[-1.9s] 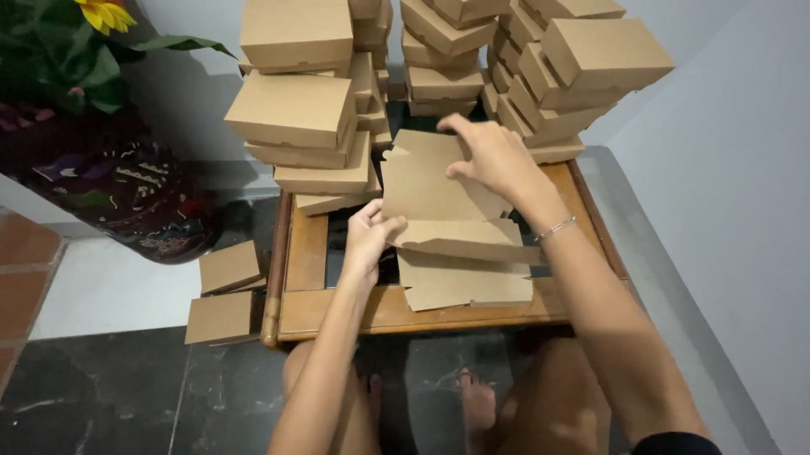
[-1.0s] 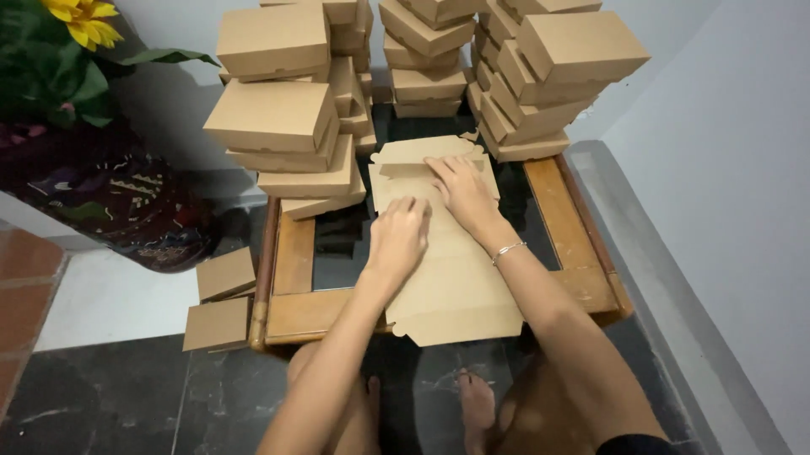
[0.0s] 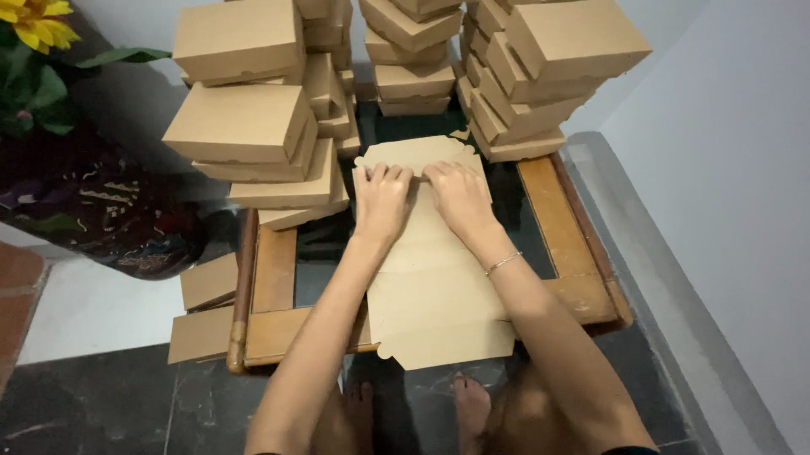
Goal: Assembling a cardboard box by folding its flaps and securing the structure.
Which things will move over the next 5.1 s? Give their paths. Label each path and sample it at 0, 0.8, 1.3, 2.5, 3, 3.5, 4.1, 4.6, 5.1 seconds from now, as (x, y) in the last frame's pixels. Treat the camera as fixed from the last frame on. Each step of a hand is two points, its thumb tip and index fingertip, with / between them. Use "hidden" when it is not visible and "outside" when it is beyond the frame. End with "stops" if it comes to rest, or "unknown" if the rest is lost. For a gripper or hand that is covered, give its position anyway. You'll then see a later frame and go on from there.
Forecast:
left hand: (413, 182)/(411, 181) (404, 187)/(408, 177) (400, 187)/(408, 183) (408, 191)/(406, 184) (411, 192)/(409, 190) (419, 204)/(409, 193) (429, 220)/(412, 185) (432, 228)/(413, 192) (447, 241)/(430, 203)
right hand: (432, 178)/(424, 177) (432, 182)/(426, 185) (439, 182)/(431, 184) (436, 185)/(427, 190) (438, 192)/(426, 188) (440, 196)/(424, 187) (442, 206)/(419, 185) stops

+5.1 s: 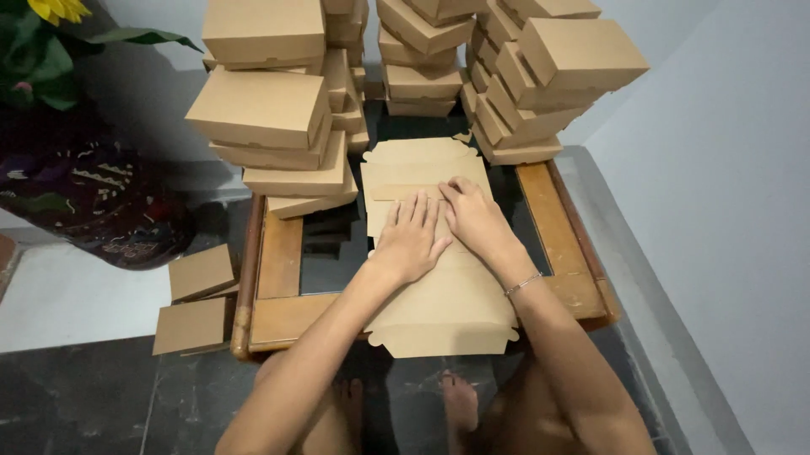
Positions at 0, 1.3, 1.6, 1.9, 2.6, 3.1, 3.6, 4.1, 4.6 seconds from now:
left hand: (450, 238)/(434, 202) (455, 243)/(445, 214) (446, 240)/(434, 235) (442, 231)/(409, 186) (446, 229)/(428, 195) (449, 236)/(439, 200) (453, 240)/(438, 210) (442, 240)/(428, 203) (442, 245)/(421, 206)
right hand: (450, 205)/(439, 187) (432, 196)/(402, 191) (421, 201)/(393, 192) (431, 202)/(414, 192) (454, 200)/(454, 198) (447, 195)/(422, 194) (420, 194)/(402, 188) (453, 193)/(446, 193) (419, 188)/(414, 200)

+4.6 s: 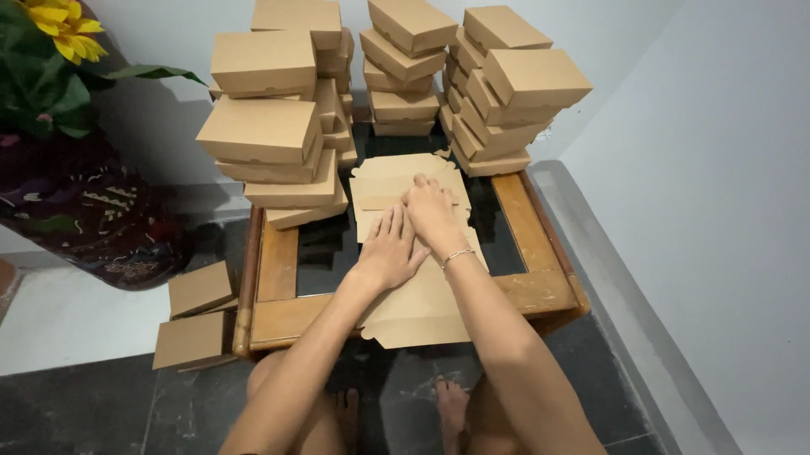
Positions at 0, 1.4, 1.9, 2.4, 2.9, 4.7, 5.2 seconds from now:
flat brown cardboard box blank: (420, 267) (423, 265) (424, 263) (422, 269) (420, 267) (434, 246) (431, 256)
left hand: (428, 250)/(409, 215) (447, 255)/(423, 218) (418, 216)/(412, 202) (407, 218)/(402, 206) (394, 222)/(393, 194) (391, 202)/(376, 183) (391, 210)/(381, 194)
right hand: (406, 200)/(402, 211) (454, 212)/(429, 203) (466, 198)/(443, 195) (455, 205)/(435, 203) (401, 213)/(394, 214) unknown

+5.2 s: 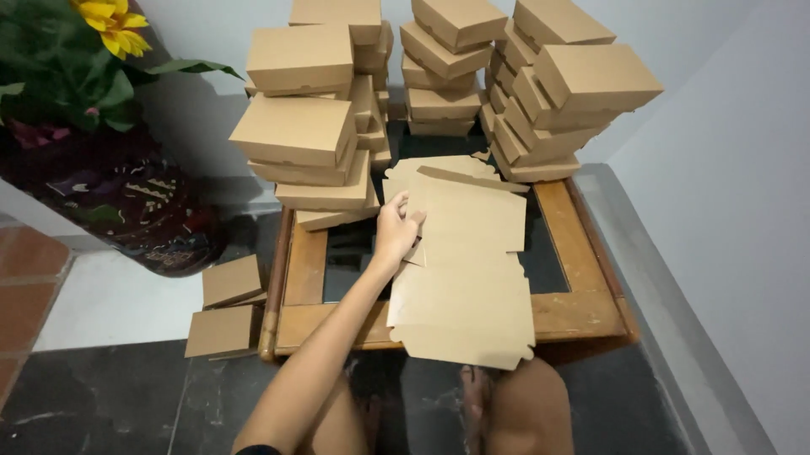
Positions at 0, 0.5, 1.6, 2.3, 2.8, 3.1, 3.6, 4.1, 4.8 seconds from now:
flat brown cardboard box blank: (462, 263) (460, 273) (445, 301) (461, 252) (470, 252) (459, 255) (460, 258) (466, 256) (487, 242)
left hand: (423, 213)/(412, 195) (430, 213)/(423, 193) (443, 234)/(443, 210) (446, 310)/(449, 240) (429, 304)/(435, 248) (396, 285)/(405, 250) (393, 280)/(396, 239) (391, 315)/(398, 252) (423, 273)/(416, 254)

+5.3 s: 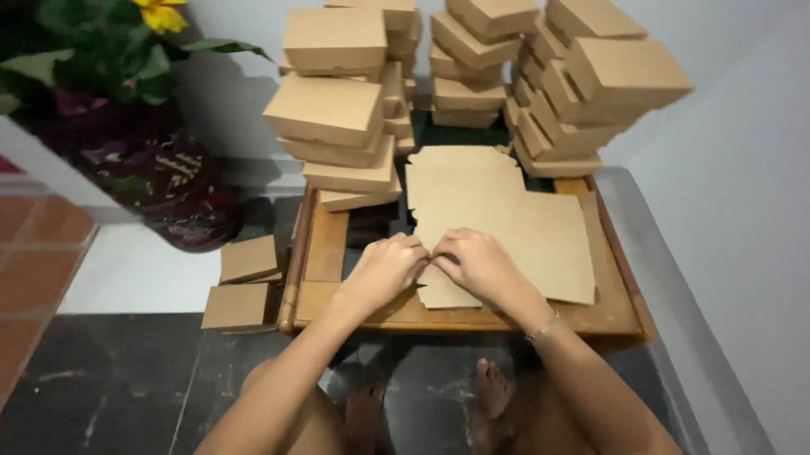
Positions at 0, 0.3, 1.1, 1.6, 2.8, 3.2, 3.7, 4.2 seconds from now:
left hand: (424, 265)/(421, 266) (421, 257)/(418, 261) (417, 257)/(413, 235) (412, 256)/(414, 235) (421, 245)/(415, 229) (422, 245)/(416, 232) (425, 245)/(418, 232) (439, 259)/(432, 258)
right hand: (438, 262)/(437, 262) (433, 253)/(437, 259) (430, 262)/(443, 250) (431, 263)/(445, 248) (425, 256)/(444, 243) (426, 261)/(443, 246) (438, 262)/(458, 244) (460, 314)/(463, 262)

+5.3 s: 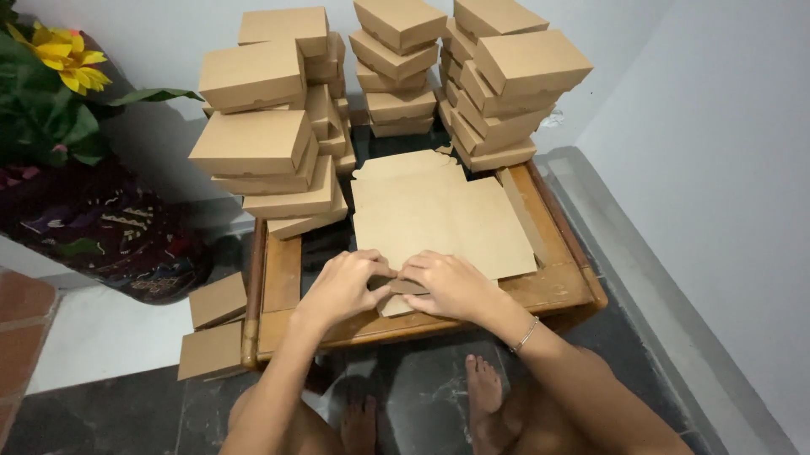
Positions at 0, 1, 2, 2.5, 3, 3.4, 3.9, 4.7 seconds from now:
left hand: (388, 291)/(391, 282) (399, 284)/(392, 284) (394, 266)/(393, 274) (392, 262)/(390, 270) (392, 259)/(393, 263) (400, 265)/(398, 262) (396, 265)/(399, 255) (395, 269)/(398, 252)
right hand: (410, 298)/(405, 280) (413, 284)/(412, 287) (413, 262)/(408, 261) (414, 262)/(412, 253) (418, 260)/(417, 245) (412, 274)/(417, 244) (402, 276)/(415, 247) (422, 275)/(434, 237)

